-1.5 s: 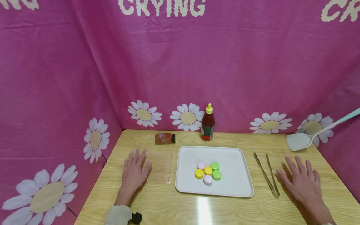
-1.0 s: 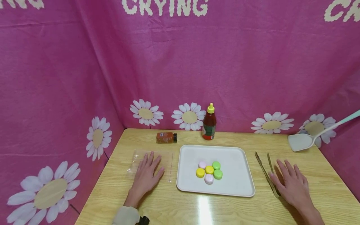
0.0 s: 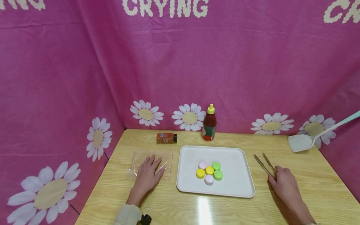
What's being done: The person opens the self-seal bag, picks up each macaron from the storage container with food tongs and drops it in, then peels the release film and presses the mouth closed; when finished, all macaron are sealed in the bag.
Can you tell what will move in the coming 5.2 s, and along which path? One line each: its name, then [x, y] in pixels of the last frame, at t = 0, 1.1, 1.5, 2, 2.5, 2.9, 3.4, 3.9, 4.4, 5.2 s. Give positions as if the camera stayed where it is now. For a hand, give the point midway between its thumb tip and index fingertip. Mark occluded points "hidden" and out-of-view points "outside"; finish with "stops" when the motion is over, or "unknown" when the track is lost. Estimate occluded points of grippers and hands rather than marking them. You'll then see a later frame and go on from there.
metal food tongs: [268, 169] [263, 172] [254, 175] [244, 182] [236, 184] [235, 183] [234, 183] [236, 183] [238, 180] [234, 174]
green macaron: [218, 175] [218, 175] [218, 175] [218, 175] [218, 175] [218, 175] [218, 175] [220, 175] [222, 172] [218, 165]
right hand: [271, 170] [264, 170] [255, 175] [245, 183] [240, 186] [239, 184] [238, 184] [241, 184] [243, 181] [238, 174]

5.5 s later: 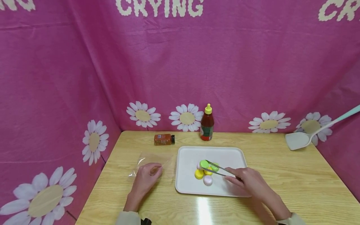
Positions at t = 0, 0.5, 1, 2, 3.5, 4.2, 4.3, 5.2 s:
metal food tongs: [222, 171] [197, 171] [189, 169] [181, 173] [170, 171] [178, 173] [183, 174] [227, 174]
green macaron: [204, 164] [181, 167] [174, 167] [167, 172] hidden hidden hidden hidden
right hand: [224, 171] [202, 172] [195, 169] [188, 172] [175, 172] [187, 173] [191, 173] [231, 175]

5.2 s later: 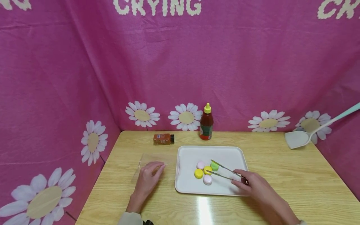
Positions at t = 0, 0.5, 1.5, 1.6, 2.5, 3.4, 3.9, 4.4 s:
metal food tongs: [227, 173] [232, 173] [232, 172] [232, 171] [221, 168] [191, 169] [176, 166] [169, 165]
green macaron: [214, 166] [214, 166] [216, 165] [216, 164] [203, 160] [175, 166] [162, 160] [154, 159]
right hand: [231, 174] [237, 174] [237, 172] [238, 172] [227, 169] [198, 171] [182, 167] [175, 166]

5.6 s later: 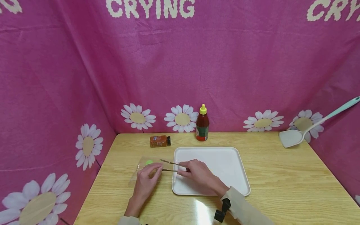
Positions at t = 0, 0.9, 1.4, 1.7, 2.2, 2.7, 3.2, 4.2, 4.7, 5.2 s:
metal food tongs: [176, 167] [205, 175] [223, 187] [225, 188] [222, 187] [222, 187] [222, 187] [210, 177] [197, 174] [184, 173]
pink macaron: [204, 181] [204, 181] [204, 181] [204, 181] [204, 181] [204, 180] [204, 180] [191, 170] [179, 170] [168, 171]
right hand: [181, 170] [210, 176] [227, 188] [229, 188] [227, 187] [228, 187] [227, 187] [215, 177] [202, 174] [191, 175]

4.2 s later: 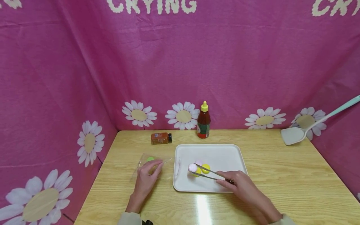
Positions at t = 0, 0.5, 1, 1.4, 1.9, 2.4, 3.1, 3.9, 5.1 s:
metal food tongs: [212, 174] [198, 171] [185, 170] [175, 172] [170, 172] [169, 172] [174, 173] [195, 172] [223, 174]
pink macaron: [192, 167] [180, 167] [169, 168] [160, 172] hidden hidden hidden hidden hidden
right hand: [216, 174] [204, 171] [193, 172] [182, 171] [177, 170] [176, 169] [181, 170] [201, 172] [228, 174]

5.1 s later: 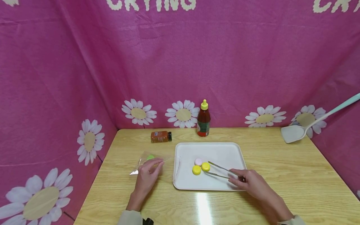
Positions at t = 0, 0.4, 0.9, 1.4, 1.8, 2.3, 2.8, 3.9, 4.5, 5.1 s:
metal food tongs: [223, 172] [222, 172] [223, 172] [223, 169] [211, 168] [187, 168] [173, 165] [189, 169] [220, 168] [216, 168]
yellow macaron: [206, 167] [206, 167] [207, 167] [206, 162] [192, 162] [171, 164] hidden hidden hidden hidden
right hand: [228, 172] [228, 172] [229, 172] [229, 169] [216, 168] [194, 169] [179, 167] [195, 169] [224, 168] [220, 168]

